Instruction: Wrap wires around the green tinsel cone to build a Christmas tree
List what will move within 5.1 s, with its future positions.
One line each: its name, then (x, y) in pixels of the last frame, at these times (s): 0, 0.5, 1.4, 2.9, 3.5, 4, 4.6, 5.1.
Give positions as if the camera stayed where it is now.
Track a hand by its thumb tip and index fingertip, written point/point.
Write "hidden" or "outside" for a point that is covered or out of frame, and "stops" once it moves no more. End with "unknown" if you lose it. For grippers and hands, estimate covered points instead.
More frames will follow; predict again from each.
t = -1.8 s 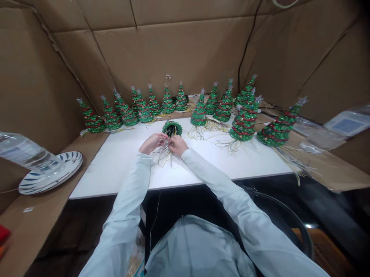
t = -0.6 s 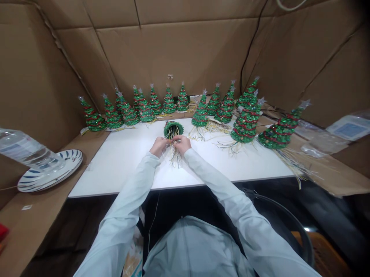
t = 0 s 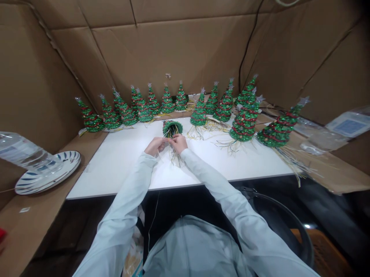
left hand: (171, 141)/(169, 142) (171, 142)/(168, 141) (173, 137)/(165, 141) (173, 140)/(166, 141) (165, 137)/(162, 137) (163, 136)/(156, 139) (169, 139)/(170, 141) (173, 141)/(172, 142)
right hand: (170, 140)/(170, 143) (172, 140)/(170, 139) (173, 145)/(170, 143) (179, 145)/(172, 142) (177, 146)/(174, 145) (179, 142)/(174, 140) (180, 137)/(177, 138) (178, 131)/(175, 131)

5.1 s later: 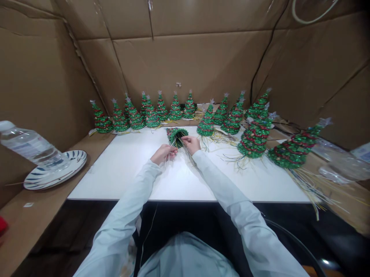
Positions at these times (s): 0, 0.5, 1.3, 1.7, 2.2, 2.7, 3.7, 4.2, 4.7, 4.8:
left hand: (178, 150)/(177, 151) (180, 140)/(175, 148) (175, 146)/(175, 145) (175, 146)/(176, 145) (173, 144)/(170, 146) (172, 143)/(171, 145) (178, 146)/(179, 145) (178, 143)/(174, 145) (175, 143)/(173, 144) (175, 143)/(173, 144)
right hand: (184, 140)/(181, 139) (188, 142)/(181, 137) (181, 144)/(180, 144) (181, 143)/(180, 144) (179, 153)/(178, 151) (183, 147)/(181, 146) (182, 142)/(182, 143) (179, 145)/(180, 147) (182, 143)/(181, 146) (182, 143)/(182, 145)

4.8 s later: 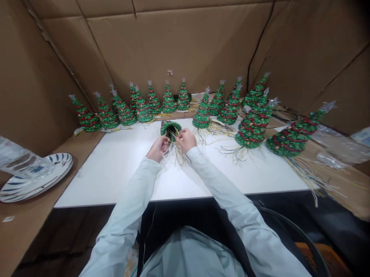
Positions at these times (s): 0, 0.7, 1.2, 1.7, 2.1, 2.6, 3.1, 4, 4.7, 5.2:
right hand: (177, 137)/(176, 140) (172, 144)/(171, 144) (169, 144)/(172, 144) (179, 141)/(176, 141) (175, 145)/(175, 143) (175, 144)/(177, 143) (173, 142)/(173, 141) (178, 142)/(177, 140) (179, 139)/(178, 140) (174, 141)/(175, 141)

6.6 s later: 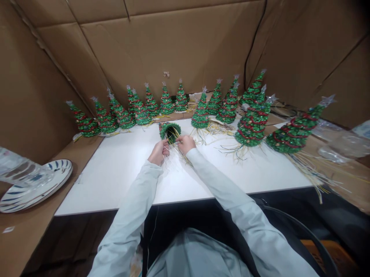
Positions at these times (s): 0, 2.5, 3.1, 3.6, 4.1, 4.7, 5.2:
left hand: (170, 140)/(165, 144) (170, 140)/(169, 143) (174, 143)/(172, 143) (174, 148)/(172, 144) (175, 145)/(171, 145) (175, 141)/(167, 144) (169, 141)/(166, 143)

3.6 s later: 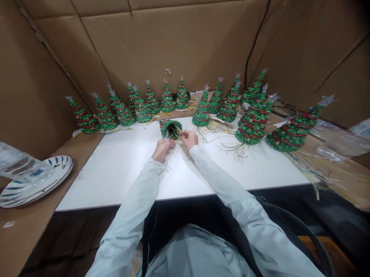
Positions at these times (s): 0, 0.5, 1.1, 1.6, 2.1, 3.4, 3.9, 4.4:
left hand: (176, 146)/(173, 142) (177, 142)/(172, 142) (176, 139)/(169, 141) (170, 138)/(167, 141) stops
right hand: (182, 138)/(178, 134) (182, 137)/(179, 139) (174, 140)/(174, 139) (178, 144)/(176, 140) (182, 135)/(182, 128) (178, 131)/(179, 134) (176, 129)/(177, 131) (180, 130)/(178, 130)

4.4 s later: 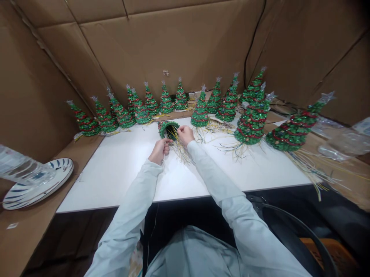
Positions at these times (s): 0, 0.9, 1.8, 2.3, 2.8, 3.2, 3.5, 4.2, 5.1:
right hand: (178, 131)/(176, 131) (188, 135)/(188, 137) (189, 138)/(191, 138) (191, 121)/(189, 122) (166, 145)/(164, 145) (169, 139)/(167, 138) (182, 126)/(181, 126) (180, 127)/(179, 124) (181, 126)/(181, 128)

